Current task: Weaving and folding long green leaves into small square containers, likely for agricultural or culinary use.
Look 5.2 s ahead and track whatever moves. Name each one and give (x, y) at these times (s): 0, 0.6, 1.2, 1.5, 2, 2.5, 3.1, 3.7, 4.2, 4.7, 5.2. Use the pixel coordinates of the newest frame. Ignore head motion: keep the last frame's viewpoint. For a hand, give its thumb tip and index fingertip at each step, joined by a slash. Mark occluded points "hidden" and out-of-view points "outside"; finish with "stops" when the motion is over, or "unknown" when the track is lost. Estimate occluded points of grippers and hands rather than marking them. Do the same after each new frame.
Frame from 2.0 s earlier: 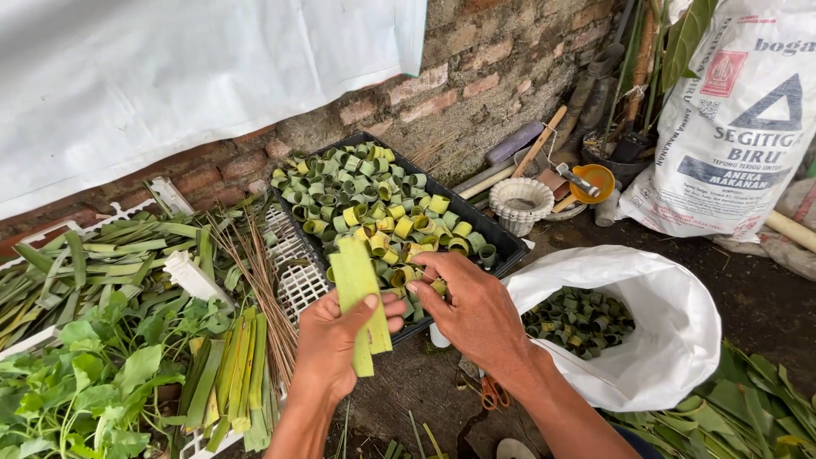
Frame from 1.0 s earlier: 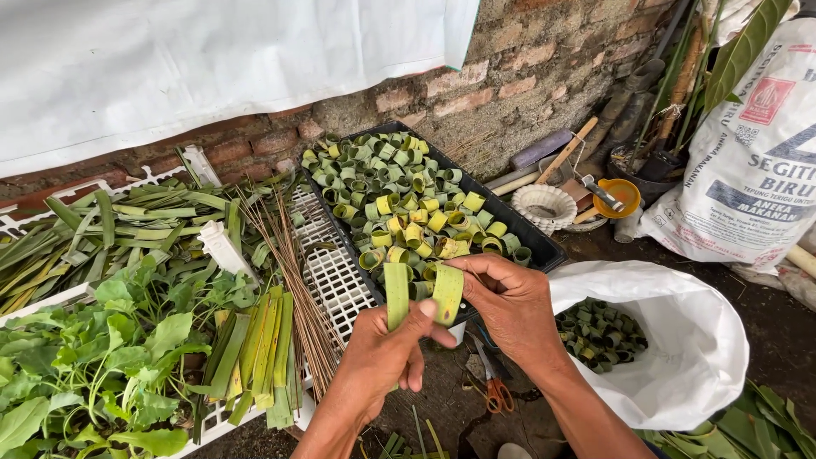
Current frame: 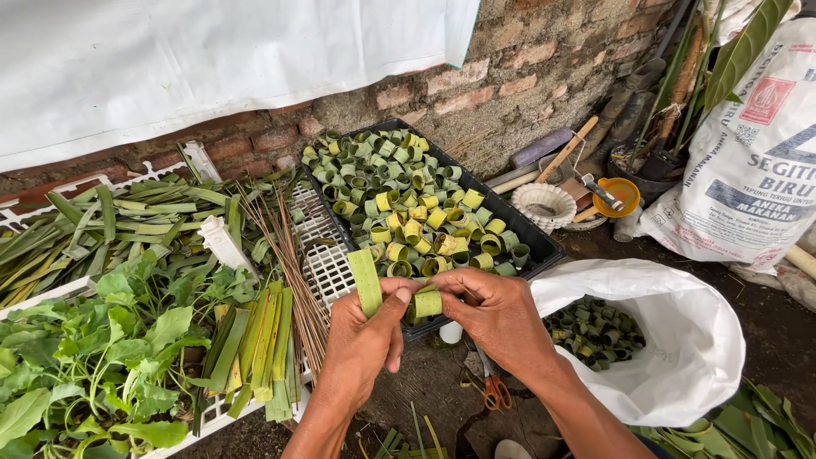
light green leaf strip: (427, 303) (424, 304) (408, 291) (411, 292) (423, 284) (413, 284) (424, 303) (427, 287) (426, 279) (452, 250) hidden
light green leaf strip: (366, 286) (372, 285) (349, 282) (355, 284) (397, 303) (359, 283) (371, 310) (376, 302) (377, 271) (401, 268) (407, 281)
thin palm-rib stick: (497, 309) (565, 336) (576, 356) (582, 366) (591, 383) hidden hidden (574, 316) hidden hidden hidden
left hand: (406, 293)/(422, 291) (422, 307)/(415, 312) (401, 294)/(399, 289) (406, 297)/(402, 288) (418, 304)/(415, 287) (408, 297)/(411, 283) (419, 311)/(416, 306) (419, 302)/(418, 294) (420, 283)/(422, 283) (436, 264)/(440, 256) (413, 280)/(413, 248)
right hand: (440, 303)/(429, 285) (438, 306)/(433, 292) (438, 298)/(425, 283) (431, 310)/(422, 297) (430, 313)/(426, 302) (429, 307)/(426, 298) (447, 314)/(434, 310) (443, 308)/(435, 302) (443, 297)/(437, 291) (464, 258)/(457, 264) (477, 249)/(487, 221)

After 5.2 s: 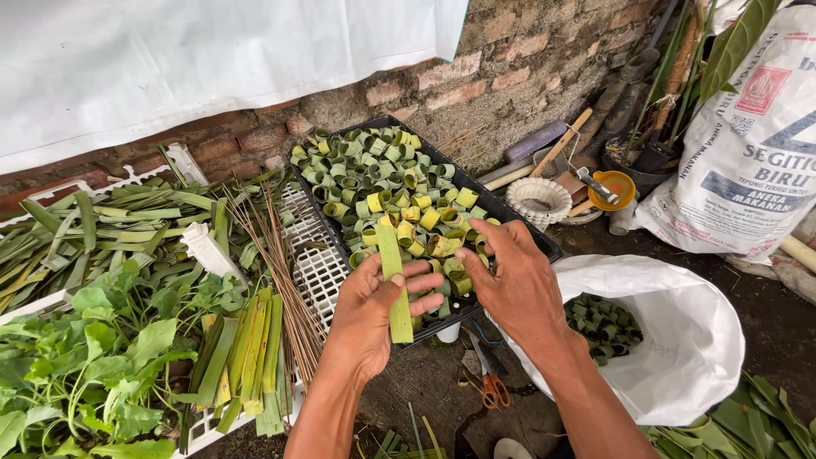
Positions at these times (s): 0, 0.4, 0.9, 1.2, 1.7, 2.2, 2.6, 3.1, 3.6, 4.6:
light green leaf strip: (394, 283) (412, 317) (435, 294) (423, 284) (428, 289) (416, 297) (416, 294) (402, 281) (404, 278) (411, 283)
left hand: (400, 282)/(400, 249) (424, 286)/(433, 294) (441, 312)/(443, 312) (413, 287)/(407, 246) (417, 296)/(428, 266) (401, 282)/(418, 283) (418, 297)/(411, 301) (397, 285)/(396, 281) (402, 285)/(405, 273) (406, 285)/(406, 280)
right hand: (464, 249)/(473, 220) (436, 283)/(422, 257) (451, 279)/(436, 254) (438, 295)/(425, 276) (436, 292)/(431, 273) (431, 297)/(424, 282) (427, 299)/(423, 279) (438, 291)/(425, 253) (426, 306)/(420, 288) (440, 291)/(426, 286)

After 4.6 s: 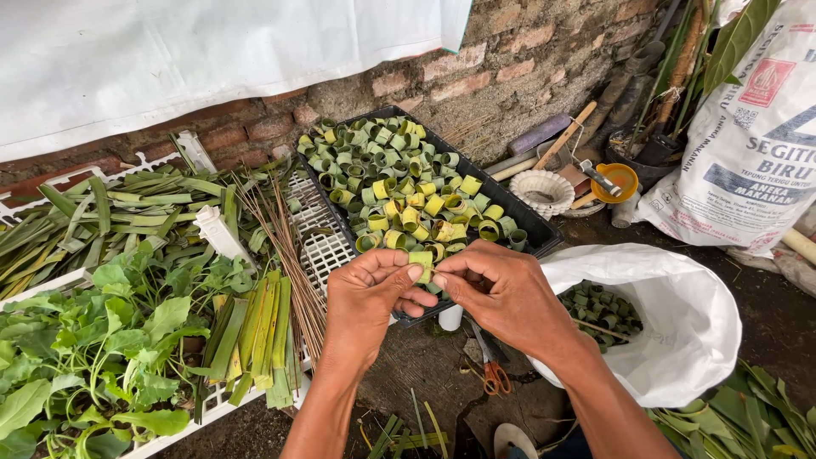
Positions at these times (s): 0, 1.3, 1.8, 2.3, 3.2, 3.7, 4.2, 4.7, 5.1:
light green leaf strip: (421, 265) (432, 261) (412, 199) hidden hidden hidden hidden hidden hidden
bunch of yellow-green leaf strips: (265, 329) (265, 329) (265, 329) (265, 329) (261, 310) (250, 308) (238, 297) (219, 289) (223, 280)
thin palm-rib stick: (587, 325) (576, 290) (601, 323) (631, 360) (595, 355) (576, 353) stops
left hand: (416, 267)/(415, 263) (425, 269)/(430, 272) (420, 193)/(400, 170) (255, 291)/(245, 312) (282, 330)/(262, 339) (264, 325)/(258, 339) (244, 313)/(225, 307) (232, 308)/(225, 311) (256, 293)/(226, 300)
right hand: (450, 273)/(435, 268) (456, 269)/(439, 263) (509, 251)/(498, 246) (479, 259)/(467, 250) (430, 271)/(419, 265) (435, 273)/(425, 266) (435, 275)/(420, 269) stops

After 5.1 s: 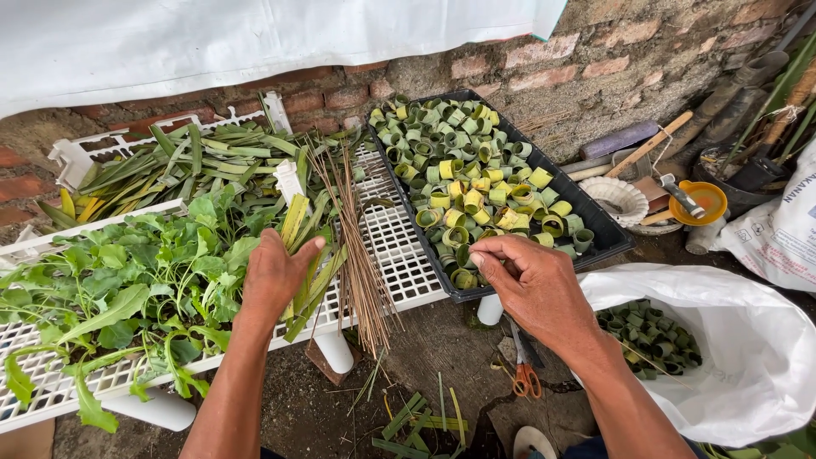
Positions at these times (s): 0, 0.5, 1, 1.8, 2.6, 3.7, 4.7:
bunch of yellow-green leaf strips: (294, 229) (289, 230) (283, 223) (469, 226) (397, 176) (438, 203) (456, 231)
left hand: (316, 251)/(289, 253) (297, 255)/(287, 248) (318, 249)/(300, 235) (467, 288)/(476, 274) (418, 189)/(420, 212) (440, 213)/(458, 230) (474, 253)/(478, 251)
right hand: (486, 254)/(473, 246) (485, 254)/(469, 248) (474, 261)/(465, 240) (461, 254)/(466, 217) (445, 318)/(439, 313) (452, 289)/(454, 300) (516, 246)/(527, 199)

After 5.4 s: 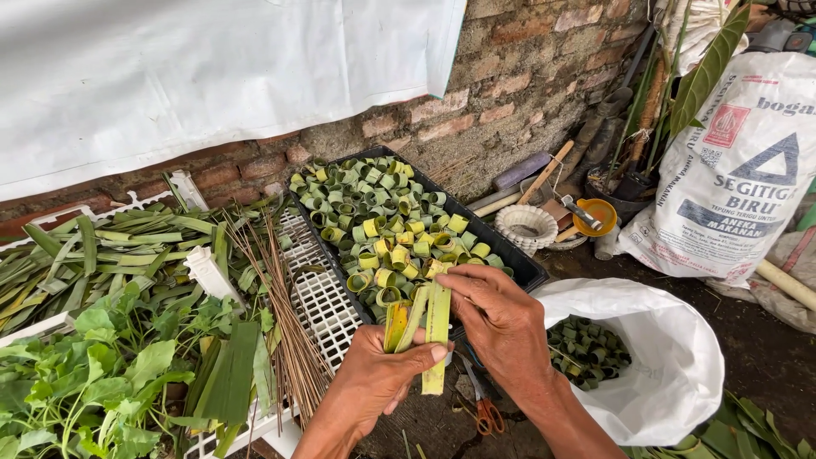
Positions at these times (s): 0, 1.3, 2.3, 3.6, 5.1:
bunch of yellow-green leaf strips: (402, 325) (363, 310) (377, 312) (354, 301) (357, 324)
yellow-green leaf strip: (437, 325) (412, 315) (414, 326) (393, 302) (409, 324)
left hand: (441, 351)/(429, 357) (397, 326)/(390, 286) (415, 339)/(405, 341) (391, 317)/(387, 307) (399, 341)/(401, 329)
right hand: (455, 302)/(442, 276) (423, 323)/(419, 297) (425, 334)/(420, 312) (419, 332)/(407, 311) (432, 331)/(421, 325)

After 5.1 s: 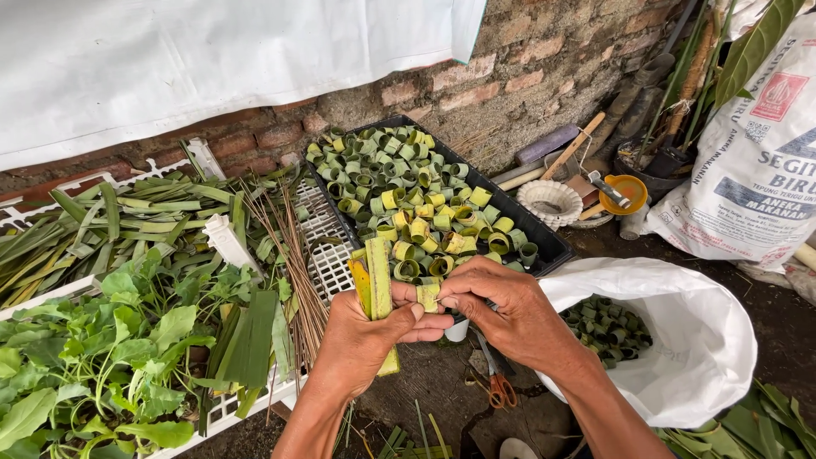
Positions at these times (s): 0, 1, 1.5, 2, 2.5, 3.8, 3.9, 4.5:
bunch of yellow-green leaf strips: (375, 296) (410, 280) (421, 249) (361, 261) (375, 281) (331, 266) (321, 266) (409, 307)
yellow-green leaf strip: (428, 297) (441, 269) hidden hidden hidden hidden hidden hidden
thin palm-rib stick: hidden hidden (622, 340) (610, 356) hidden hidden hidden hidden
left hand: (417, 314)/(419, 302) (432, 274)/(439, 270) (445, 256)/(439, 257) (358, 233)/(371, 228) (368, 247)/(396, 243) (313, 240)/(337, 238) (300, 242)/(321, 237) (434, 302)/(435, 298)
right hand: (452, 305)/(441, 298) (455, 274)/(452, 263) (522, 257)/(513, 253) (447, 348)/(445, 345) (416, 343)/(420, 360) (452, 402)/(447, 419) (490, 457)/outside (462, 289)/(461, 241)

